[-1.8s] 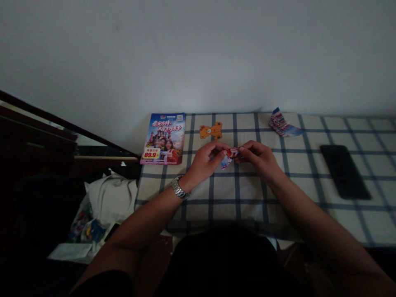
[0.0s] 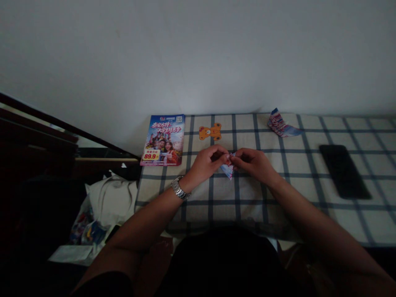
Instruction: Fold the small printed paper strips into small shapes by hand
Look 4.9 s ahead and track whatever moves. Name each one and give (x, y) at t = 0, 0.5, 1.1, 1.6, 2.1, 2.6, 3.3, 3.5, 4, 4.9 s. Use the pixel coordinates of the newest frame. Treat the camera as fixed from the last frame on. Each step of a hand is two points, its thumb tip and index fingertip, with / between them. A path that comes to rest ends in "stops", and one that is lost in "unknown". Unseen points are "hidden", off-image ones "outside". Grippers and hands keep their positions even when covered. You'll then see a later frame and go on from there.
folded printed paper boat: (228, 166) (230, 168) (229, 163) (231, 167) (228, 159) (230, 159) (230, 158) stops

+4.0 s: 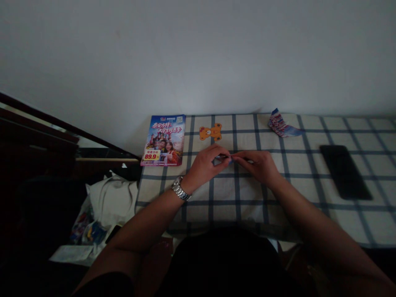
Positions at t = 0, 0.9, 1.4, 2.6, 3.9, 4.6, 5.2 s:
left hand: (229, 159)/(230, 158) (229, 158)/(229, 158) (228, 156)/(226, 157) (227, 156)/(226, 156) (231, 158)/(231, 156) (234, 164)/(232, 158) (231, 158)/(229, 147)
right hand: (234, 160)/(230, 159) (235, 159)/(231, 157) (236, 156)/(234, 153) (239, 155)/(236, 152) (235, 157)/(234, 155) (236, 159)/(234, 153) (231, 162)/(230, 151)

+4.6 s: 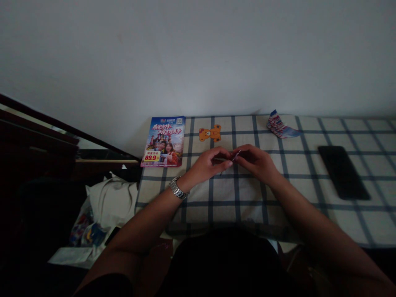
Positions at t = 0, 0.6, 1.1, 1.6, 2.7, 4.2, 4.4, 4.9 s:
left hand: (233, 165)/(231, 159) (231, 159)/(229, 148) (232, 159)/(230, 148) (229, 157)/(229, 148) (226, 158)/(232, 150) (228, 154)/(227, 150) stops
right hand: (235, 159)/(234, 154) (230, 163)/(230, 153) (229, 164)/(229, 153) (232, 161)/(231, 152) (236, 156)/(233, 148) (227, 167)/(230, 160) stops

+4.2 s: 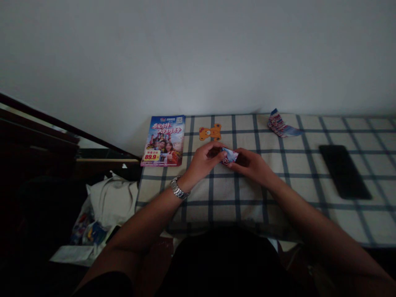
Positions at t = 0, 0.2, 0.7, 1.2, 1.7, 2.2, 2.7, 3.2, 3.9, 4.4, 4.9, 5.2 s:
left hand: (228, 153)/(227, 150) (227, 154)/(226, 150) (227, 153)/(225, 152) (230, 156)/(229, 153) (228, 154)/(226, 153) (230, 157)/(230, 156) (230, 157)/(229, 158) (229, 156)/(228, 157) (228, 154)/(226, 154) (227, 153)/(226, 152) (226, 152)/(223, 153) (226, 151)/(222, 153)
right hand: (227, 166)/(230, 159) (228, 164)/(230, 161) (229, 164)/(230, 161) (229, 160)/(230, 161) (230, 160)/(231, 161) (230, 163)/(229, 164) (232, 159)/(232, 161) (232, 158)/(230, 159) (232, 160)/(230, 161) (232, 159)/(232, 163) (236, 154)/(234, 157) (234, 156)/(233, 158)

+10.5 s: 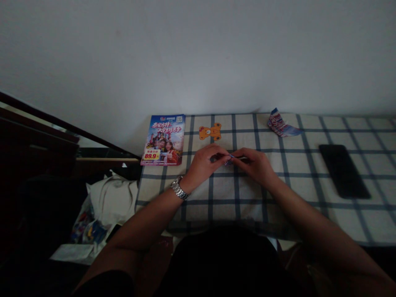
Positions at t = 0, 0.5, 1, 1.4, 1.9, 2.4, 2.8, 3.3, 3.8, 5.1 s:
folded printed paper boat: (231, 158) (230, 158) (229, 148) (229, 152) (229, 153) (229, 153) (229, 154) (228, 152) (229, 153) (228, 156)
left hand: (230, 158)/(229, 158) (227, 153)/(225, 153) (219, 146)/(216, 145) (216, 151)/(221, 148) (224, 157)/(224, 152) (224, 158)/(225, 154) (224, 160)/(226, 155) (222, 158)/(222, 155) (224, 159)/(227, 155) (227, 158)/(227, 154)
right hand: (231, 160)/(229, 159) (235, 156)/(235, 155) (243, 147)/(241, 144) (240, 150)/(239, 147) (240, 151)/(238, 149) (236, 159)/(231, 153) (237, 159)/(232, 154) (238, 157)/(236, 155) (237, 157)/(236, 154) (233, 156)/(233, 155)

